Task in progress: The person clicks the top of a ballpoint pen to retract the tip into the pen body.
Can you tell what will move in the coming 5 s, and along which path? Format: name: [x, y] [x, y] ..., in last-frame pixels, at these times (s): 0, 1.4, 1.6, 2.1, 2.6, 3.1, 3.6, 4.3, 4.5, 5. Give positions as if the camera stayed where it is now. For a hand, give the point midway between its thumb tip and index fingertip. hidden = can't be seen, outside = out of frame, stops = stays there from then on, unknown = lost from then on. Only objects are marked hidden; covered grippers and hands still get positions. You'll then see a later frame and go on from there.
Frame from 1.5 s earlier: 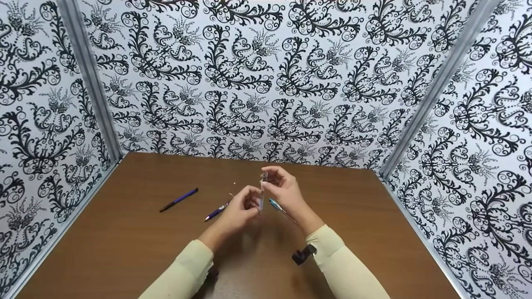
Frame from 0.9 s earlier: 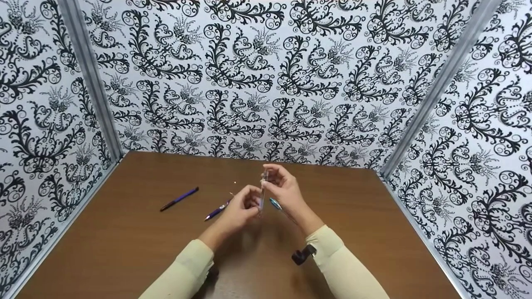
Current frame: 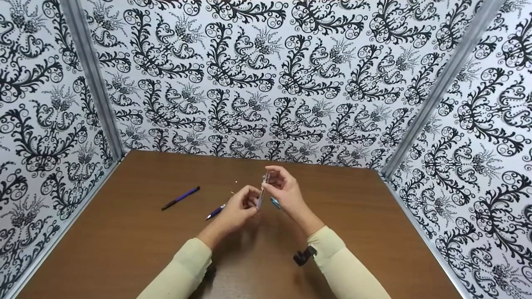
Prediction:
gray and white pen: [263, 192] [253, 192] [247, 192] [237, 195] [226, 195] [216, 197] [206, 197] [203, 198] stops
left hand: [261, 205] [246, 204] [241, 203] [232, 203] [221, 205] [211, 206] [202, 203] [199, 202] stops
right hand: [265, 179] [265, 187] [264, 189] [257, 192] [246, 190] [235, 189] stops

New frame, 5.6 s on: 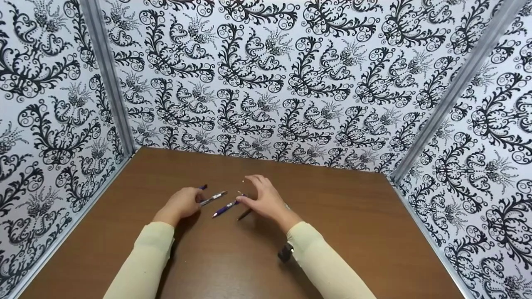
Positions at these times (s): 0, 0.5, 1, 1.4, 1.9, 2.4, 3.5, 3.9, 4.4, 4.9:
blue pen with white label: [229, 206] [229, 206] [229, 206] [229, 206] [229, 206] [229, 206] [229, 204] [233, 202] [242, 198] [250, 195]
left hand: [204, 206] [204, 205] [216, 202] [226, 207] [227, 212] [227, 213] [228, 209] [230, 209] [240, 206] [248, 207]
right hand: [243, 189] [243, 190] [252, 193] [253, 193] [254, 193] [255, 193] [250, 195] [251, 192] [260, 186] [265, 184]

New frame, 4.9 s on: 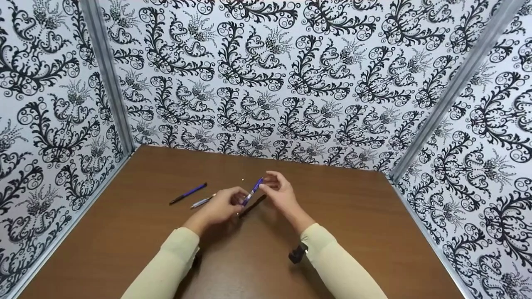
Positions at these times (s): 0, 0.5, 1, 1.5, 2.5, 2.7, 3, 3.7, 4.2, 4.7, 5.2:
blue pen with white label: [252, 193] [258, 193] [265, 195] [270, 194] [271, 194] [272, 194] [272, 195] [272, 194] [272, 195] [271, 194] [266, 192]
left hand: [248, 205] [256, 207] [263, 208] [269, 206] [271, 206] [272, 206] [272, 205] [272, 207] [271, 208] [270, 207] [265, 206]
right hand: [265, 182] [269, 183] [274, 181] stops

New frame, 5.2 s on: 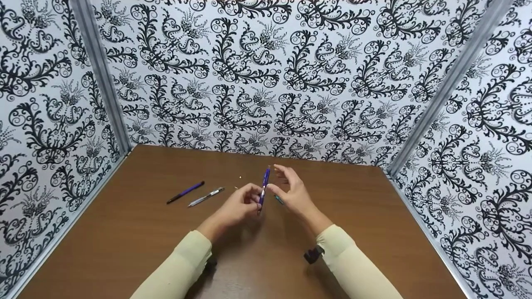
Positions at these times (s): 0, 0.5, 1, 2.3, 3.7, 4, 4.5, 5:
blue pen with white label: [263, 189] [256, 186] [248, 187] [230, 193] [225, 197] stops
left hand: [263, 203] [255, 201] [244, 200] [225, 202] [218, 204] stops
right hand: [272, 177] [270, 183] [266, 184] [251, 185] [241, 189] stops

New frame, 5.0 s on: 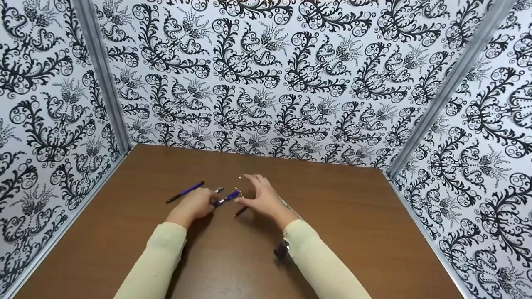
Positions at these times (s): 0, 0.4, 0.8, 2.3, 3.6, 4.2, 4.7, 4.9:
black pen: [242, 211] [242, 211] [242, 211] [242, 211] [252, 201] [253, 202] [261, 195] [264, 191]
left hand: [217, 207] [217, 208] [221, 203] [246, 207] [247, 209] [248, 208] [254, 203] [257, 201]
right hand: [241, 190] [241, 189] [246, 188] [268, 194] [270, 194] [270, 194] [276, 186] [279, 181]

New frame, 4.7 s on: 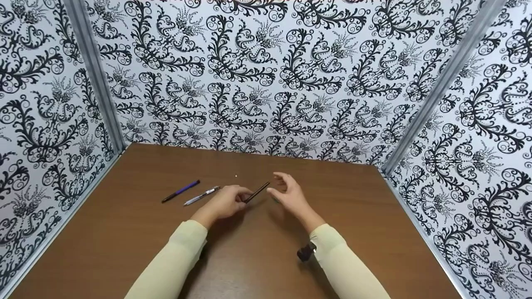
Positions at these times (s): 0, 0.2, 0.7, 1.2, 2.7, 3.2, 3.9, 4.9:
black pen: [257, 193] [260, 189] [264, 185] [266, 184] stops
left hand: [250, 201] [253, 199] [260, 196] [265, 197] [271, 196] [272, 197] [272, 198] [267, 198]
right hand: [272, 184] [275, 179] [275, 172] [273, 170] [273, 170] [274, 170] [274, 170] [277, 173]

